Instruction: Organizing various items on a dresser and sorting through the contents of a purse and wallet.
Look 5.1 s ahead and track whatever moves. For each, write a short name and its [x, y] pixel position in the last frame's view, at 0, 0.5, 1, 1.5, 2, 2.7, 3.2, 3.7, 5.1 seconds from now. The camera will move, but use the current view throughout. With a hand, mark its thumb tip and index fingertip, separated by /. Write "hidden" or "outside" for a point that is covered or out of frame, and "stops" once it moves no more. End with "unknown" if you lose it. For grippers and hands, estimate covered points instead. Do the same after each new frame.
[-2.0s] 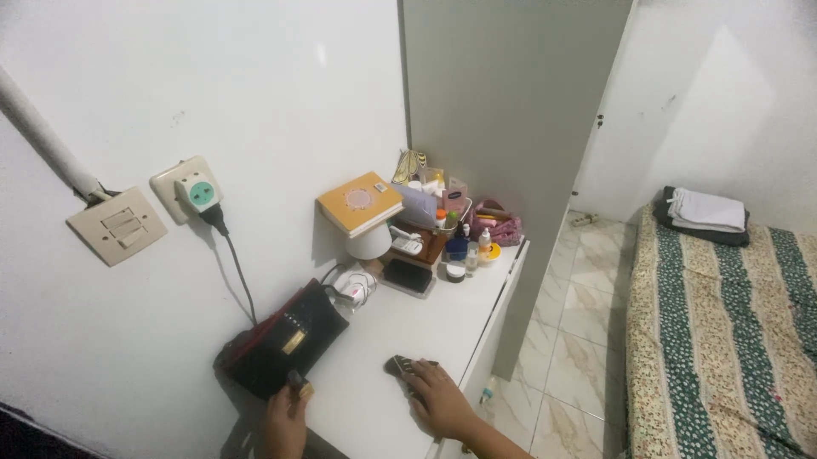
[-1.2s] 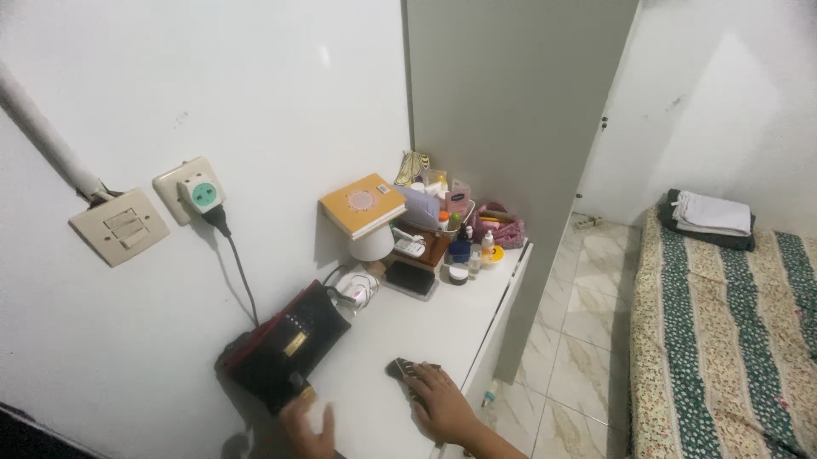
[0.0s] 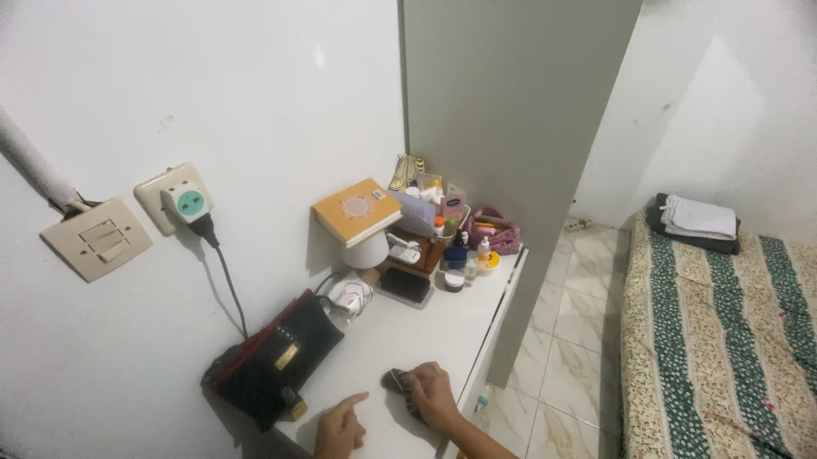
dark striped cloth: [400, 385] [403, 392] [405, 401] [411, 416] [411, 416] [408, 415] [403, 414] [402, 410] [464, 288]
left hand: [352, 415]/[366, 396] [348, 418]/[362, 415] [346, 416]/[344, 389] [345, 424]/[345, 398] [354, 410]/[360, 408] [349, 408]/[361, 424] [350, 409]/[359, 422] [354, 421]/[353, 408] [350, 418]/[359, 411]
right hand: [407, 374]/[405, 383] [411, 379]/[414, 391] [408, 382]/[406, 371] [425, 386]/[413, 363] [423, 377]/[419, 377] [416, 391]/[408, 365] [409, 400]/[411, 372] [397, 408]/[389, 386] [462, 262]/[475, 261]

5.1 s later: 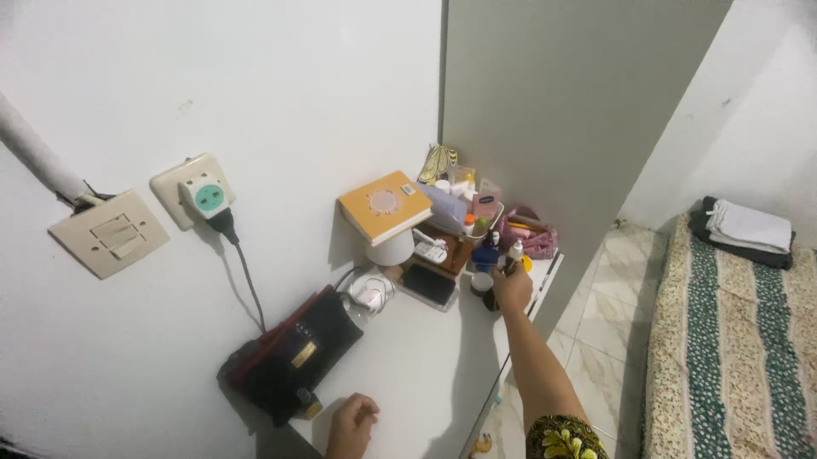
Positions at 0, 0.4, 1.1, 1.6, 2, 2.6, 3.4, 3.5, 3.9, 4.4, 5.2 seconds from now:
dark striped cloth: [493, 296] [491, 321] [399, 399] [322, 406] [319, 405] [343, 396] [381, 399] [387, 399] [409, 425] [417, 412] [412, 406]
clear bottle with silver cap: [502, 266] [501, 301] [377, 389] [373, 405] [365, 411] [381, 419] [382, 421] [381, 424] [395, 423] [397, 405] [397, 401]
left hand: [365, 421]/[375, 416] [369, 422]/[376, 413] [374, 415]/[382, 413] [368, 433]/[381, 427] [363, 431]/[372, 432] [372, 437]/[380, 432] [391, 433]/[399, 437] [389, 434]/[397, 434] [390, 431]/[395, 429] [393, 423]/[393, 406] [396, 419]/[394, 410]
right hand: [494, 269]/[507, 268] [483, 297]/[501, 291] [395, 356]/[398, 346] [371, 373]/[362, 373] [349, 409]/[345, 393] [362, 393]/[364, 384] [394, 392]/[387, 388] [397, 394]/[394, 398] [408, 398]/[409, 425] [394, 414]/[406, 399] [394, 414]/[399, 401]

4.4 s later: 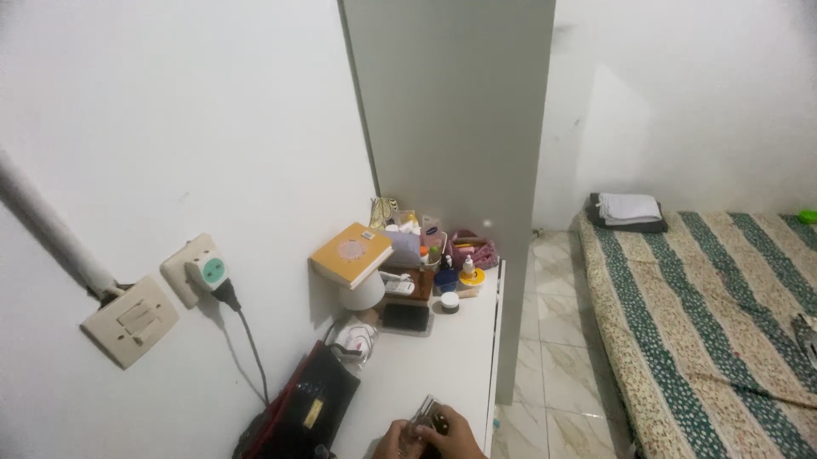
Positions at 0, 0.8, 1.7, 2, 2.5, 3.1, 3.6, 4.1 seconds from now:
dark striped cloth: [438, 423] [434, 413] [436, 413] [423, 414] [432, 418] [371, 458] outside [411, 439]
clear bottle with silver cap: [419, 422] [418, 417] [414, 411] [411, 405] [417, 422] outside outside outside
left hand: [420, 441]/[415, 428] [423, 434]/[417, 429] [414, 432]/[408, 411] [409, 426]/[407, 417] [418, 441]/[406, 411] outside outside outside
right hand: [419, 431]/[425, 415] [422, 423]/[421, 411] [446, 379]/[427, 386] [406, 425]/[406, 398] [414, 420]/[416, 420] outside outside [404, 453]/[396, 444]

